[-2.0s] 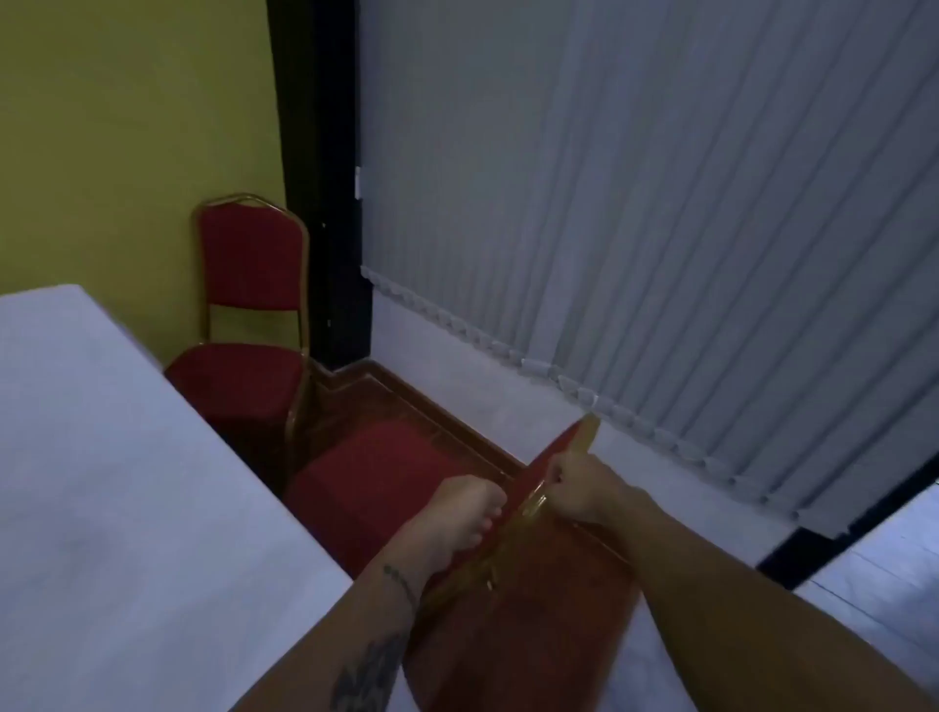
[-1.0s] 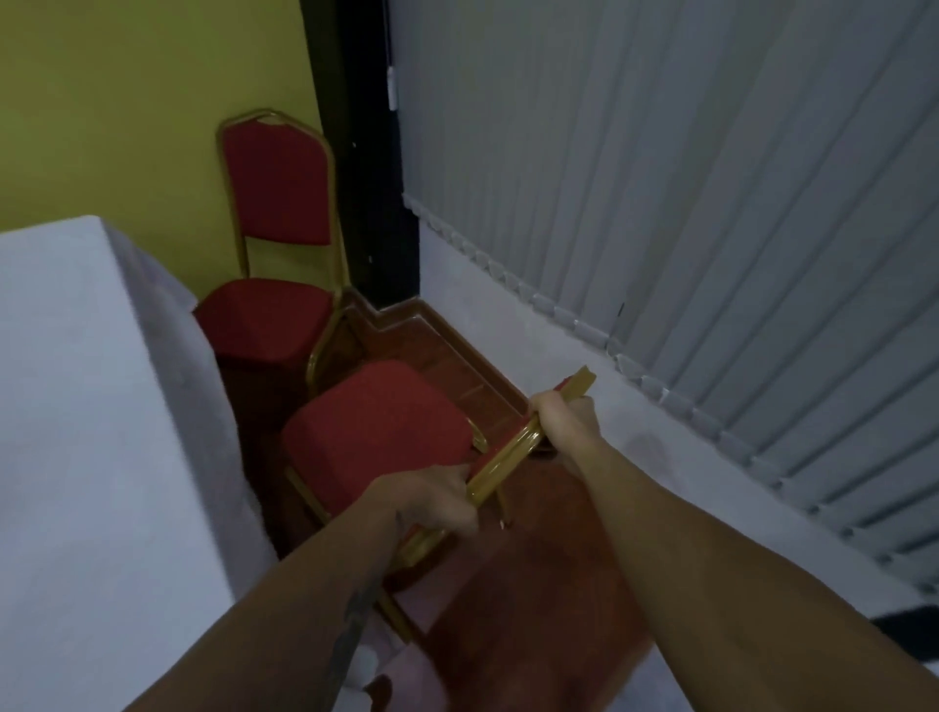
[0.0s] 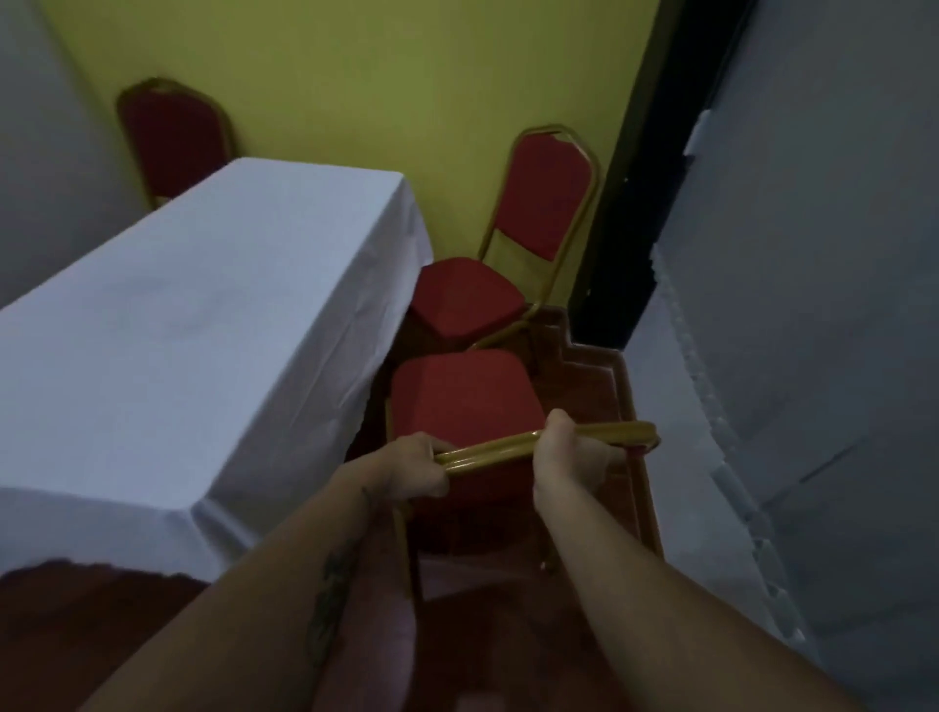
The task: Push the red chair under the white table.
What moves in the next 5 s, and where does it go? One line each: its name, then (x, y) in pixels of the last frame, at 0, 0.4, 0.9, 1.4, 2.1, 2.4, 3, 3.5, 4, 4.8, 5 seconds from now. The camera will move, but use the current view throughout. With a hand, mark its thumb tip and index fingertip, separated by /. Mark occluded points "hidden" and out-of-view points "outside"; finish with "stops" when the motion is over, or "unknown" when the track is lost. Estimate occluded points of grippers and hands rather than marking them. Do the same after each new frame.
red chair with gold frame: (472, 426) (451, 447) (446, 444) (445, 484) (413, 458) (405, 443) (384, 406) (415, 413) (387, 393) stops
left hand: (437, 490)/(468, 476) (476, 529)/(499, 494) (480, 521)/(498, 492) (527, 590)/(531, 537) (534, 500)/(513, 468) (526, 445)/(497, 422) (495, 378)/(469, 365) (505, 303)/(473, 302) (522, 178)/(515, 179) (597, 156)/(560, 158) (599, 167)/(556, 168)
right hand: (553, 420)/(606, 443) (565, 423)/(600, 425) (564, 413)/(595, 415) (592, 446)/(619, 442) (554, 381)/(565, 374) (533, 341)/(530, 346) (488, 286)/(484, 296) (492, 249)/(492, 264) (569, 159)/(563, 157) (560, 137)/(560, 141) (560, 141)/(558, 134)

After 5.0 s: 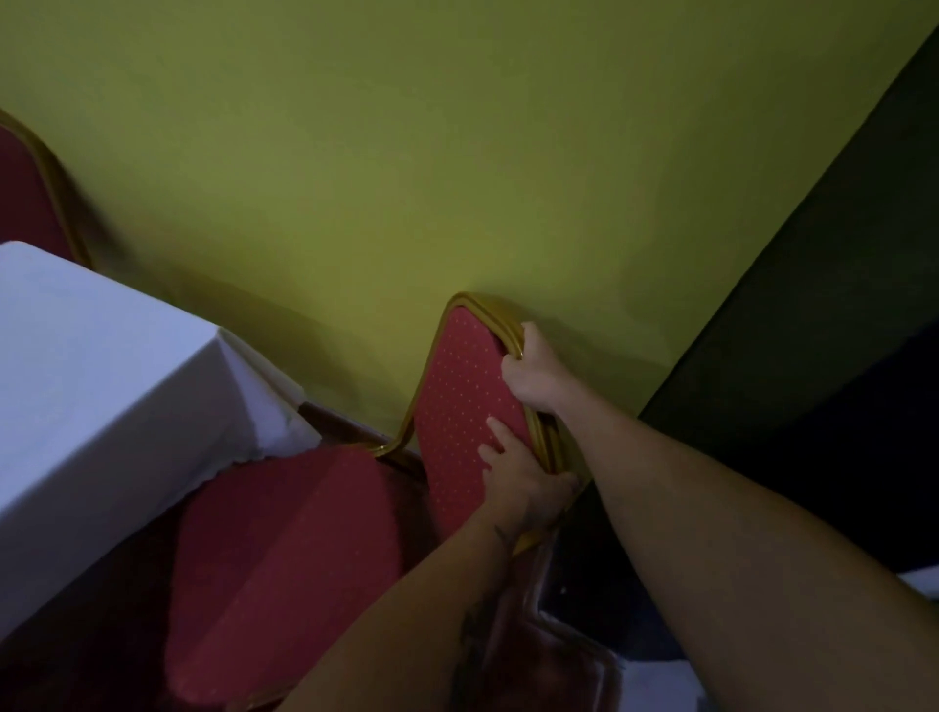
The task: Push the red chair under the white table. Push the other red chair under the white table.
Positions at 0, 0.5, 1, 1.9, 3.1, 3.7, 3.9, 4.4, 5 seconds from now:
red chair with gold frame: (379, 506) (352, 508) (299, 557) (155, 615) (107, 624) hidden hidden hidden hidden
left hand: (585, 471)/(486, 418) (534, 514)/(453, 432) (412, 677)/(356, 538) outside outside unknown
right hand: (510, 358)/(524, 321) (481, 382)/(480, 318) (385, 483)/(405, 422) outside outside unknown

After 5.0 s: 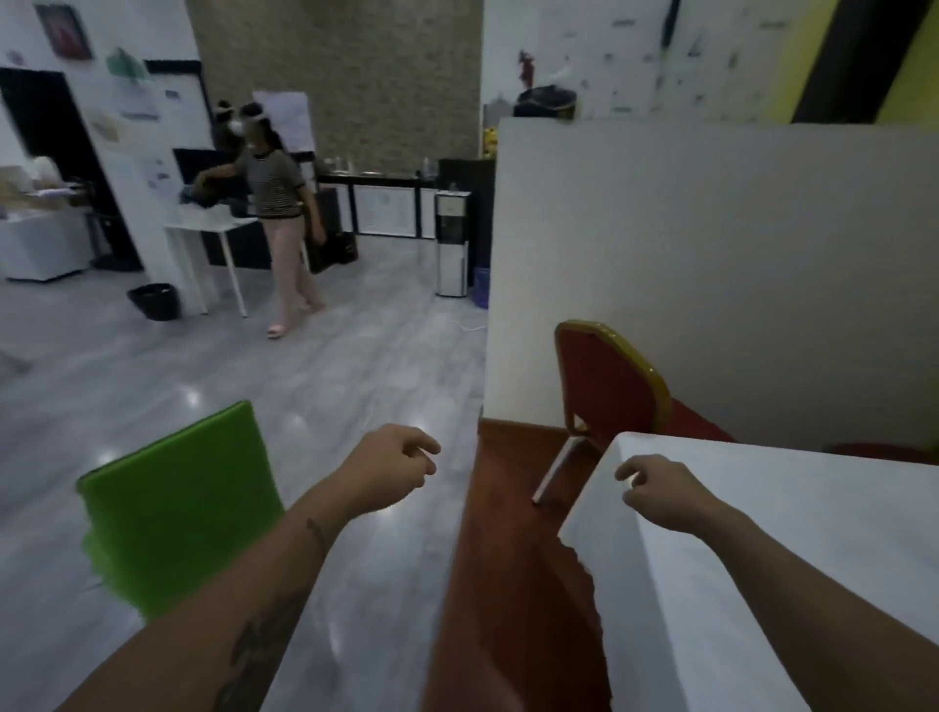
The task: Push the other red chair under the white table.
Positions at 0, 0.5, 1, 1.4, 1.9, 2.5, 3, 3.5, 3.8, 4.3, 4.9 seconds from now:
red chair with gold frame: (624, 404) (624, 404) (628, 370) (634, 375) (652, 382) (676, 383) (685, 387) (669, 397) (667, 399) (660, 409) (668, 414)
left hand: (414, 461)/(440, 453) (553, 334)/(561, 342) (608, 314)/(582, 328) (611, 325)/(585, 327) (621, 318)/(597, 321) (645, 310)/(630, 312) (653, 310)/(640, 311) (641, 309)/(634, 312) (645, 303)/(649, 307) (661, 300)/(672, 304) (649, 301)/(658, 313)
right hand: (632, 494)/(616, 477) (666, 386)/(662, 375) (638, 375)/(645, 374) (630, 373)/(640, 375) (631, 369)/(644, 373) (635, 352)/(641, 353) (641, 350)/(646, 348) (610, 338)/(617, 342) (604, 329)/(608, 330) (606, 316)/(609, 324) (615, 314)/(631, 322)

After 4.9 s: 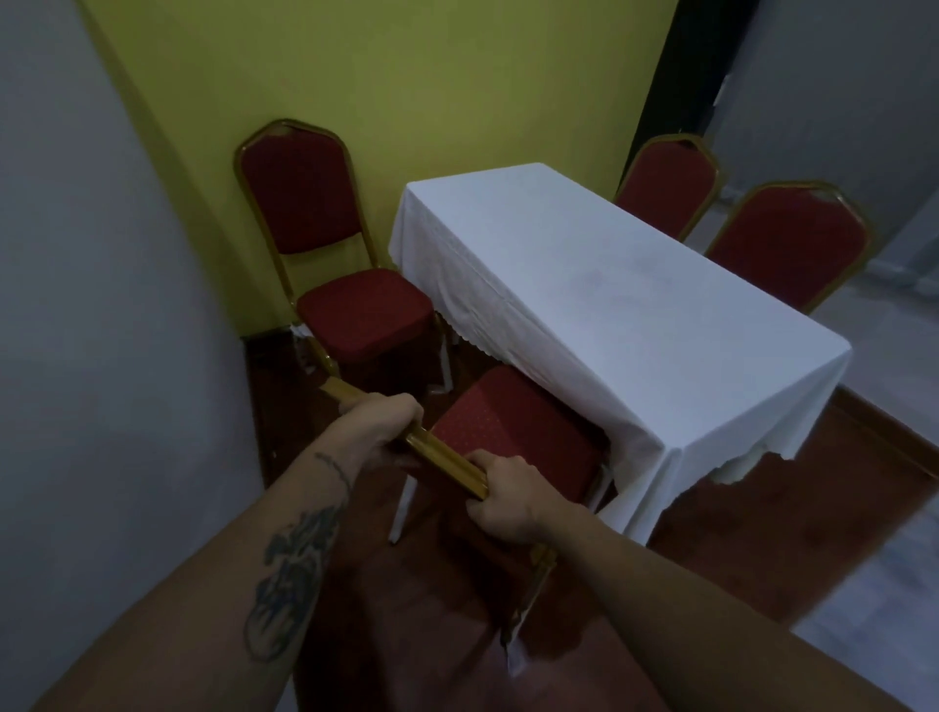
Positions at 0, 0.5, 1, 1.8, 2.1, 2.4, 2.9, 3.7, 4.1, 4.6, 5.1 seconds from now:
red chair with gold frame: (477, 448) (484, 426) (492, 401) (464, 380) stops
red chair with gold frame: (345, 286) (345, 286) (345, 286) (345, 286) (345, 286) (345, 286) (345, 286) (328, 268) (325, 268) (329, 273) (367, 264)
left hand: (418, 429)/(408, 425) (443, 364)/(413, 362) (453, 320)/(410, 309) (355, 245)/(343, 256) (272, 203)/(278, 201) (243, 170)/(250, 166) (225, 128)/(224, 129) (251, 160)/(250, 168) (253, 170)/(250, 171) (240, 205)/(244, 203) (289, 149)/(290, 160)
right hand: (467, 505)/(460, 471) (476, 438)/(473, 420) (477, 389)/(470, 366) (386, 275)/(380, 258) (336, 230)/(331, 218) (308, 191)/(307, 181) (286, 143)/(290, 138) (249, 127)/(300, 144) (248, 134)/(299, 144) (253, 164)/(300, 165) (261, 187)/(304, 182)

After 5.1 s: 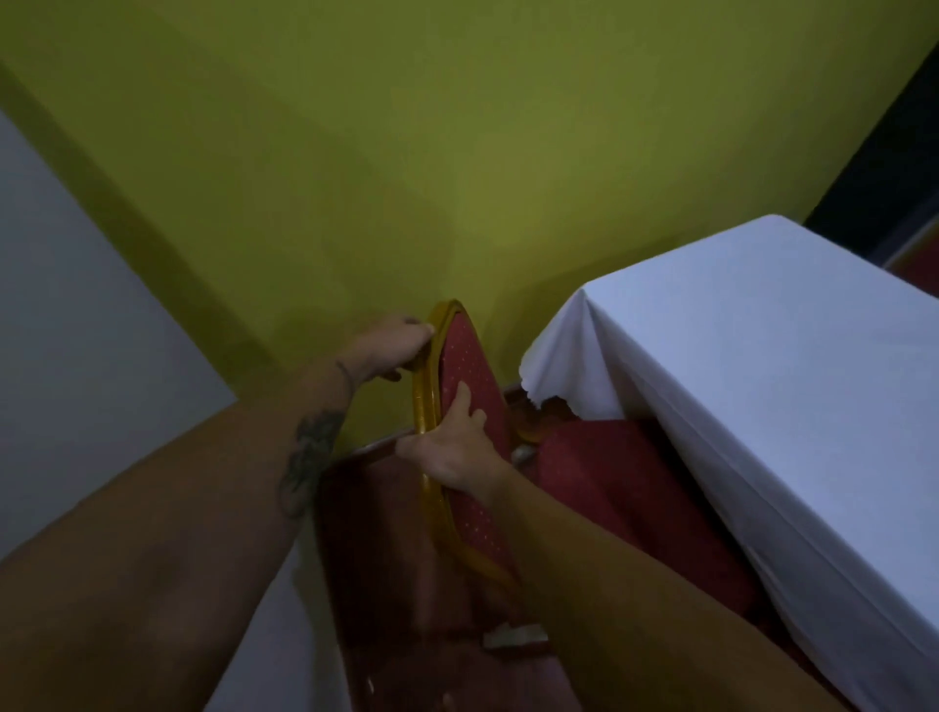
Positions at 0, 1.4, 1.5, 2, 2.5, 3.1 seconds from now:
red chair with gold frame: (550, 477) (671, 576) (682, 588) (690, 575) stops
left hand: (435, 323)/(432, 335) (607, 501)/(555, 452) (607, 502)/(569, 451) (670, 528)/(656, 499) (645, 468)/(633, 460) (664, 477)/(656, 471)
right hand: (395, 448)/(464, 383) outside outside outside outside/(822, 667) outside/(822, 704)

